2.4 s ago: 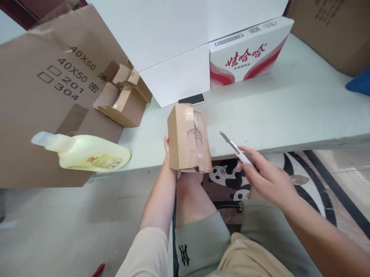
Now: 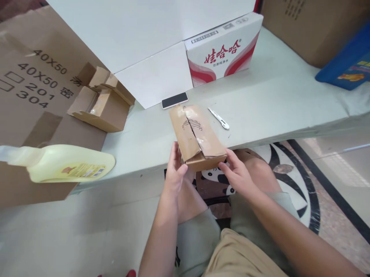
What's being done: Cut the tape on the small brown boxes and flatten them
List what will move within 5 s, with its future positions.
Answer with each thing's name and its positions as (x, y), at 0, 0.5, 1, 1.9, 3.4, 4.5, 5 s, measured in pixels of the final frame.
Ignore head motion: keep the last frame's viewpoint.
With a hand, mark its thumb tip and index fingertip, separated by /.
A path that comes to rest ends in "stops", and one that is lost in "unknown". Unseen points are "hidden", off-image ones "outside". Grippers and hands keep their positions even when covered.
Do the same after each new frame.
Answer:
small brown cardboard box: (198, 138) (187, 142) (195, 147) (214, 156) (207, 155) (200, 197) (197, 208)
left hand: (187, 163)/(177, 143) (172, 157)/(171, 150) (178, 165)/(182, 165) (184, 190)/(183, 178) (184, 188)/(179, 186) unknown
right hand: (219, 162)/(215, 147) (211, 175)/(201, 171) (215, 182)/(215, 158) (221, 194)/(213, 185) (240, 170)/(232, 168) (243, 174)/(234, 175) (241, 167)/(231, 167)

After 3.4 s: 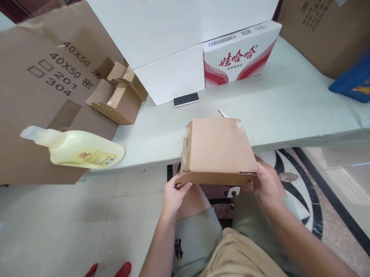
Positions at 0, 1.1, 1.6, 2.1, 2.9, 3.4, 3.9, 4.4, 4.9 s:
small brown cardboard box: (217, 152) (209, 191) (203, 202) (213, 205) (219, 162) (219, 174) (228, 187) (213, 158) (271, 136)
right hand: (250, 167)/(241, 166) (253, 171)/(243, 172) (250, 166)/(239, 165) (233, 180)/(235, 185) (246, 170)/(246, 172) (237, 184)/(235, 187) (258, 163)/(254, 161) (256, 191)/(249, 193) (281, 177)/(280, 181)

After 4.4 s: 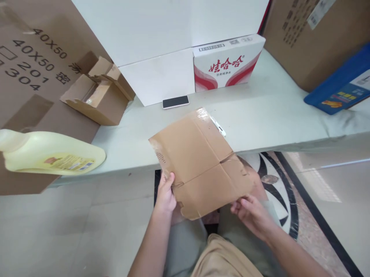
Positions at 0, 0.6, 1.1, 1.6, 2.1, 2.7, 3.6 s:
small brown cardboard box: (201, 163) (255, 143) (330, 83) (278, 56) stops
left hand: (174, 171)/(170, 166) (181, 160)/(183, 157) (179, 148)/(178, 141) (178, 149)/(177, 141) (181, 147)/(180, 140) (171, 182)/(175, 180) (168, 198)/(169, 198)
right hand: (240, 199)/(234, 200) (263, 185)/(262, 188) (315, 116)/(315, 124) (213, 182)/(210, 186) (208, 275)/(210, 266) outside/(211, 271) (199, 240)/(206, 233)

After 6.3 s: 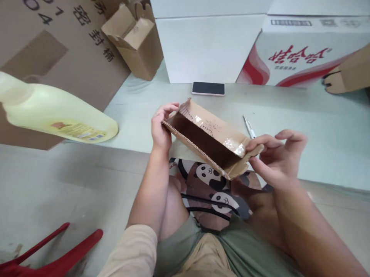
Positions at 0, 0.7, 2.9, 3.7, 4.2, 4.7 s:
small brown cardboard box: (208, 138) (259, 133) (211, 116) (203, 103) stops
white utility knife: (250, 129) hidden (248, 132) (228, 139) (228, 138) (228, 144)
left hand: (160, 109)/(174, 112) (175, 103)/(192, 110) (178, 123)/(188, 123) (168, 120)/(178, 115) (170, 120)/(179, 113) (171, 118)/(178, 113)
right hand: (248, 159)/(263, 151) (277, 154)/(269, 156) (250, 137)/(251, 134) (248, 145)/(237, 135) (248, 144)/(237, 136) (244, 147)/(233, 139)

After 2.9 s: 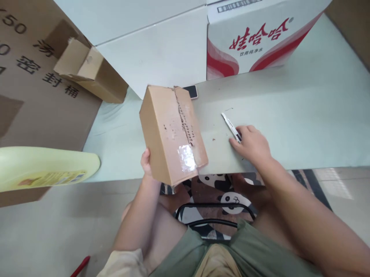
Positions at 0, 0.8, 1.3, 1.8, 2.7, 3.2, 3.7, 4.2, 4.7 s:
small brown cardboard box: (172, 135) (154, 126) (156, 127) (153, 126) (162, 136) (170, 142) (170, 140) stops
white utility knife: (232, 129) (206, 147) (205, 146) (208, 152) (221, 131) (223, 131) (219, 129) (217, 133) (221, 132)
left hand: (146, 147)/(161, 141) (131, 151)/(145, 138) (133, 149)/(146, 136) (133, 147)/(146, 136) (134, 151)/(154, 142) (142, 153)/(154, 143) (146, 153)/(154, 142) (146, 152)/(154, 142) (142, 151)/(151, 141)
right hand: (232, 136)/(233, 132) (221, 155)/(206, 148) (222, 154)/(207, 148) (219, 158)/(203, 152) (231, 145)/(221, 132) (232, 144)/(219, 131) (231, 144)/(217, 133) stops

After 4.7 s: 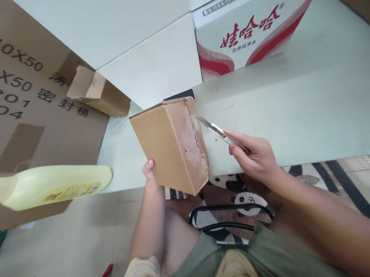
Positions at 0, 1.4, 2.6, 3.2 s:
small brown cardboard box: (171, 145) (173, 146) (186, 135) (177, 127)
white utility knife: (220, 133) (214, 140) (216, 133) (216, 133)
left hand: (147, 159)/(156, 148) (153, 159)/(161, 150) (164, 152)/(160, 139) (147, 148)/(135, 141)
right hand: (232, 146)/(217, 134) (226, 151)/(211, 140) (213, 160)/(204, 136) (212, 162)/(205, 154)

